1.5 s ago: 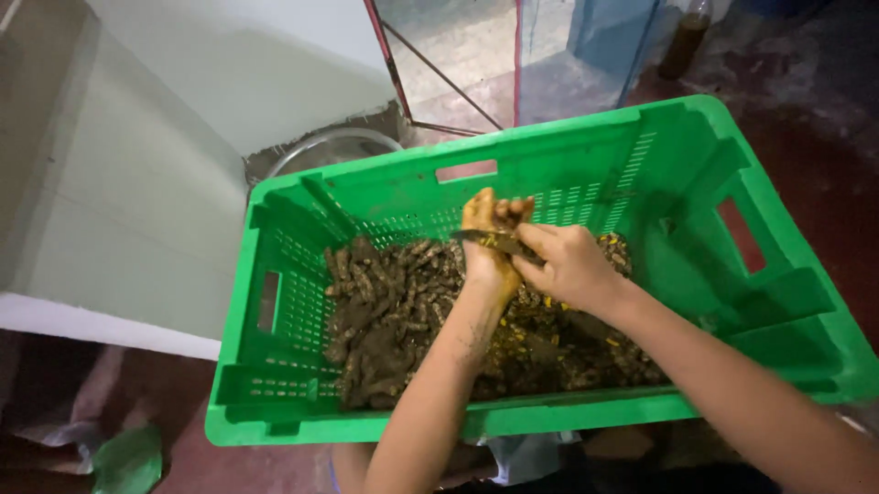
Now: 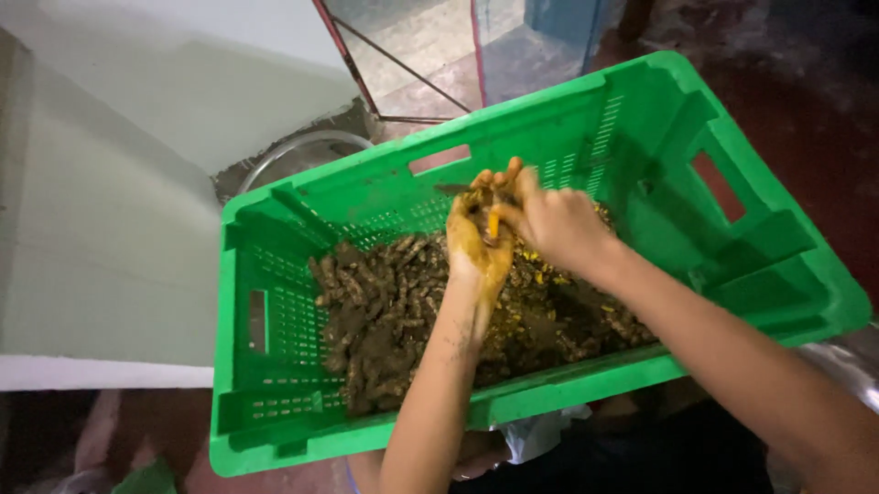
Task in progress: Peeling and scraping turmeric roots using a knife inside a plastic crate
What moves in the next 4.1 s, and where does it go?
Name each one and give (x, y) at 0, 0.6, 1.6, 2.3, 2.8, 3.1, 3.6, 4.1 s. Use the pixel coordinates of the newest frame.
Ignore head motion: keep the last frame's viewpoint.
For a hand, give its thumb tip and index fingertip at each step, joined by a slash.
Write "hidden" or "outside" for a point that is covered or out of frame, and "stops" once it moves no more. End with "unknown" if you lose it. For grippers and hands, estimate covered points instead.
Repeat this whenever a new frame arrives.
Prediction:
small kitchen knife: (489, 195) (492, 195) (501, 205) (475, 248) (494, 215) (480, 243) (474, 243) (494, 198)
turmeric root: (493, 218) (499, 223) (476, 218) (472, 216) (484, 228) (479, 217) (483, 214) (486, 220)
left hand: (479, 192)/(488, 169) (485, 199)/(503, 177) (485, 192)/(473, 155) (466, 198)/(469, 168) (475, 200)/(484, 172) (466, 205)/(473, 175) (471, 201)/(482, 175) (463, 196)/(489, 174)
right hand: (497, 221)/(520, 178) (498, 213)/(524, 179) (516, 207)/(536, 174) (483, 257)/(504, 225) (495, 229)/(522, 189) (487, 256)/(505, 210) (485, 253)/(502, 223) (504, 212)/(524, 188)

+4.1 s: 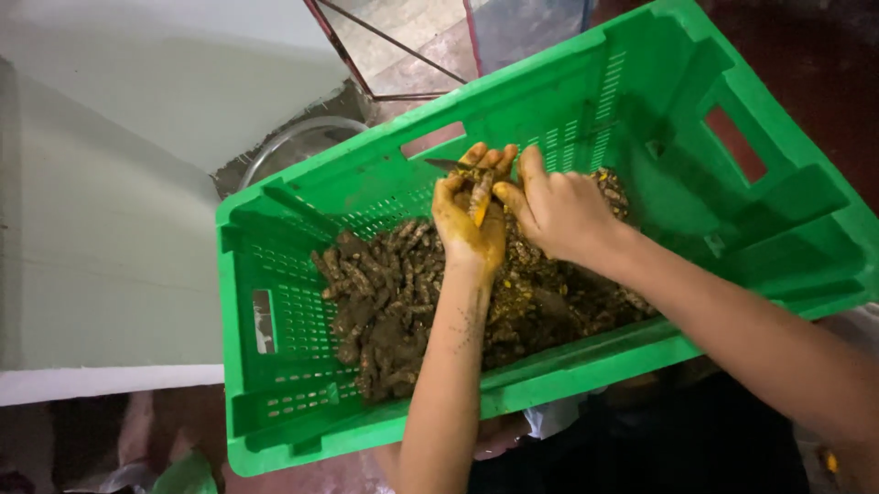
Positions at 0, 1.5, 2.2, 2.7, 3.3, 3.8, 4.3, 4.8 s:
small kitchen knife: (486, 174) (516, 171) (525, 170) (465, 223) (468, 224) (480, 177) (470, 220) (469, 217)
left hand: (455, 174)/(480, 148) (418, 163)/(490, 142) (420, 174)/(490, 151) (402, 188)/(485, 150) (400, 182)/(496, 158) (413, 181)/(486, 157) (394, 181)/(487, 147) (396, 187)/(487, 152)
right hand: (497, 190)/(518, 161) (521, 153)/(512, 177) (489, 188)/(497, 203) (479, 226)/(497, 215) (478, 231)/(500, 201) (488, 199)/(513, 168) (485, 217)/(502, 227) (476, 227)/(502, 195)

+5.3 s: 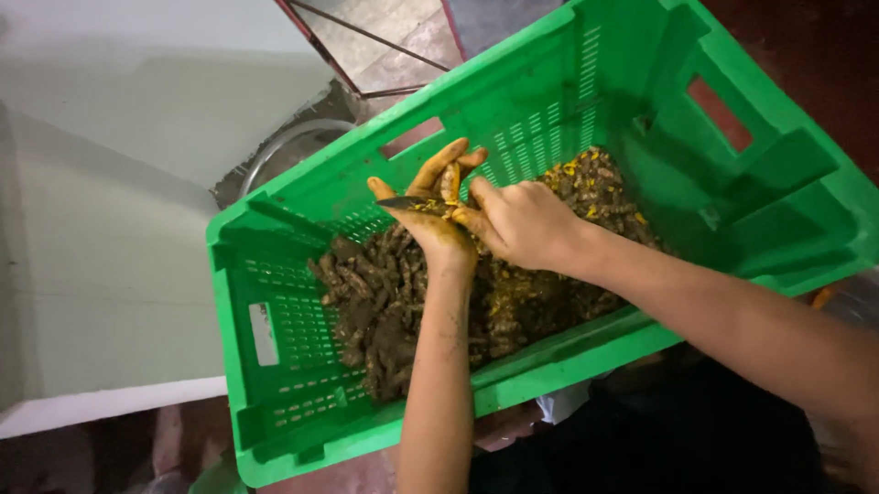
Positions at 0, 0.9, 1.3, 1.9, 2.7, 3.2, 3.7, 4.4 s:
small kitchen knife: (445, 209) (452, 174) (451, 185) (450, 171) (488, 175) (446, 223) stops
left hand: (371, 185)/(458, 143) (380, 169)/(448, 145) (378, 171)/(475, 145) (381, 171)/(465, 149) (388, 179)/(457, 153) (369, 204)/(453, 145) (365, 191)/(455, 155) (372, 184)/(460, 158)
right hand: (462, 219)/(480, 199) (472, 197)/(489, 178) (472, 188)/(495, 201) (474, 180)/(491, 195) (458, 191)/(474, 209) (458, 230)/(465, 198) (457, 232)/(468, 194) (458, 238)/(466, 213)

